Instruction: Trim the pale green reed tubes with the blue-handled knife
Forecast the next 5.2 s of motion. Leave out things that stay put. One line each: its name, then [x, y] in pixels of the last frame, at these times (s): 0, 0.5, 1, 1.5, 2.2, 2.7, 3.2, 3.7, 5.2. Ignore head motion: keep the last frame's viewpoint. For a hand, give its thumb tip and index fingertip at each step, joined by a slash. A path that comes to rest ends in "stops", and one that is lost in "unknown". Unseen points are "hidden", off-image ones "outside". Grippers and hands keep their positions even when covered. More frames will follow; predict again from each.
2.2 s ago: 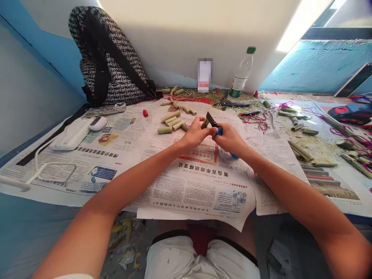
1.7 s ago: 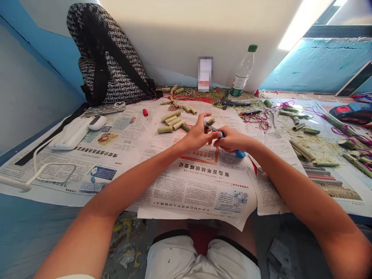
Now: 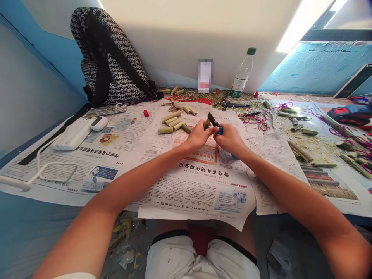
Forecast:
right hand: [214, 137]/[216, 138] [213, 144]/[215, 140] [214, 150]/[216, 144] [213, 145]/[216, 141] [215, 140]/[216, 140] [214, 133]/[215, 135] [213, 146]/[215, 142] [214, 139]/[217, 141] [218, 134]/[217, 135]

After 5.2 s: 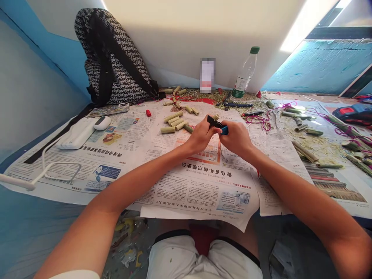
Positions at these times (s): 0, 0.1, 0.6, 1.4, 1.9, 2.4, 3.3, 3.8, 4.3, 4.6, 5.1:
blue-handled utility knife: [224, 130] [224, 130] [225, 131] [228, 122] [241, 114] [251, 105] [239, 115] [235, 118] [238, 116] [238, 116] [228, 127]
short pale green reed tube: [214, 120] [214, 120] [214, 122] [210, 118] [208, 115] [187, 98] [210, 115] [214, 121] [215, 121] [213, 116] [218, 116]
left hand: [227, 126]/[214, 127] [227, 126]/[214, 127] [223, 126]/[215, 128] [226, 121]/[212, 123] [209, 120]/[212, 118] [194, 101]/[193, 99] [212, 123]/[216, 116] [218, 128]/[220, 126] [218, 127]/[220, 125] [215, 123]/[213, 122] [220, 125]/[217, 126]
right hand: [221, 134]/[220, 135] [221, 134]/[220, 135] [223, 134]/[220, 136] [224, 127]/[226, 130] [233, 116]/[234, 119] [235, 107]/[238, 109] [221, 114]/[224, 114] [216, 117]/[221, 119] [219, 115]/[224, 117] [221, 113]/[229, 118] [222, 131]/[225, 132]

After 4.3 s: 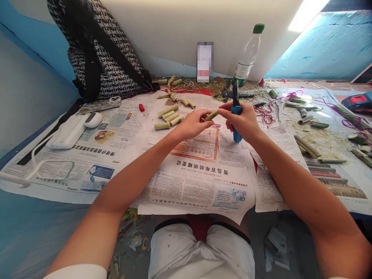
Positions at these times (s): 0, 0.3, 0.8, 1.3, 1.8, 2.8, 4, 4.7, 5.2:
blue-handled utility knife: [237, 110] [237, 111] [226, 122] [227, 120] [240, 109] [231, 115] [223, 125] [223, 122] [236, 111]
short pale green reed tube: [212, 115] [209, 110] [214, 110] [214, 108] [212, 110] [211, 114] stops
left hand: [214, 123]/[217, 120] [212, 118]/[210, 117] [217, 121]/[213, 121] [215, 119]/[211, 121] [215, 117]/[209, 121] [217, 120]/[207, 123] [213, 126]/[210, 127] stops
right hand: [215, 109]/[222, 111] [217, 108]/[226, 112] [219, 126]/[223, 128] [221, 126]/[226, 128] [230, 116]/[239, 116] [228, 122]/[235, 120] [220, 131]/[226, 130] [219, 129]/[225, 130] [230, 120]/[236, 118]

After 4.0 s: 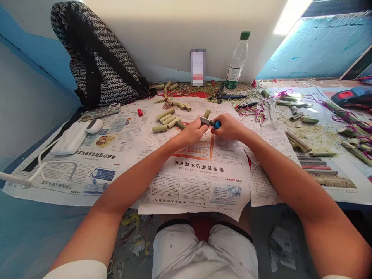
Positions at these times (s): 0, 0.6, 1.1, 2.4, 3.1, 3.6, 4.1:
blue-handled utility knife: [217, 125] [216, 122] [228, 111] [223, 116] [223, 115] [220, 118] [219, 121]
short pale green reed tube: [206, 116] [203, 117] [203, 117] [202, 111] [205, 109] [209, 108] [205, 112]
left hand: [207, 126]/[205, 127] [209, 125]/[204, 126] [210, 127]/[205, 125] [205, 117]/[207, 108] [203, 115]/[206, 116] [208, 117]/[211, 115] [212, 125]/[209, 100]
right hand: [214, 131]/[220, 130] [213, 129]/[219, 130] [223, 120]/[229, 118] [211, 113]/[208, 107] [215, 115]/[213, 111] [217, 121]/[214, 117] [213, 124]/[213, 124]

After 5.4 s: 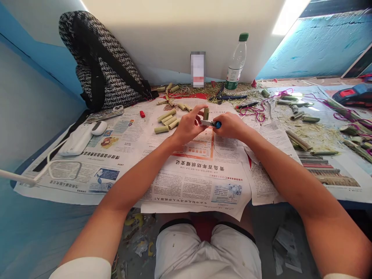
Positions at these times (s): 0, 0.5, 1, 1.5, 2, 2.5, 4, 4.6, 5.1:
blue-handled utility knife: [217, 124] [224, 129] [225, 133] [223, 115] [222, 116] [219, 120] stops
short pale green reed tube: [206, 115] [204, 114] [208, 115] [199, 111] [197, 117] [204, 113] [204, 112] stops
left hand: [208, 126]/[208, 108] [206, 122]/[206, 103] [207, 125]/[210, 107] [204, 120]/[199, 103] [195, 121]/[202, 111] [207, 124]/[204, 108] [211, 124]/[203, 107] stops
right hand: [214, 128]/[218, 130] [209, 137]/[218, 132] [209, 123]/[214, 140] [210, 117]/[222, 121] [219, 116]/[219, 119] [216, 122]/[217, 124] [217, 120]/[218, 122] [220, 118]/[221, 120] [216, 121]/[218, 124]

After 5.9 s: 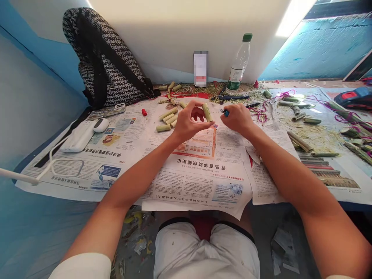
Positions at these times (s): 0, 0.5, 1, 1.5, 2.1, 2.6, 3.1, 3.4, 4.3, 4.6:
blue-handled utility knife: [226, 113] [220, 120] [227, 112] [220, 119] [225, 115] [231, 109] [220, 121] [220, 120] [221, 120] [233, 109]
right hand: [225, 117]/[225, 118] [217, 122]/[218, 125] [224, 116]/[224, 117] [217, 121]/[218, 123] [221, 116]/[222, 120] [228, 112]/[227, 115] [216, 123]/[218, 125] [219, 119]/[219, 121] [218, 121]/[219, 124] [228, 114]/[228, 116]

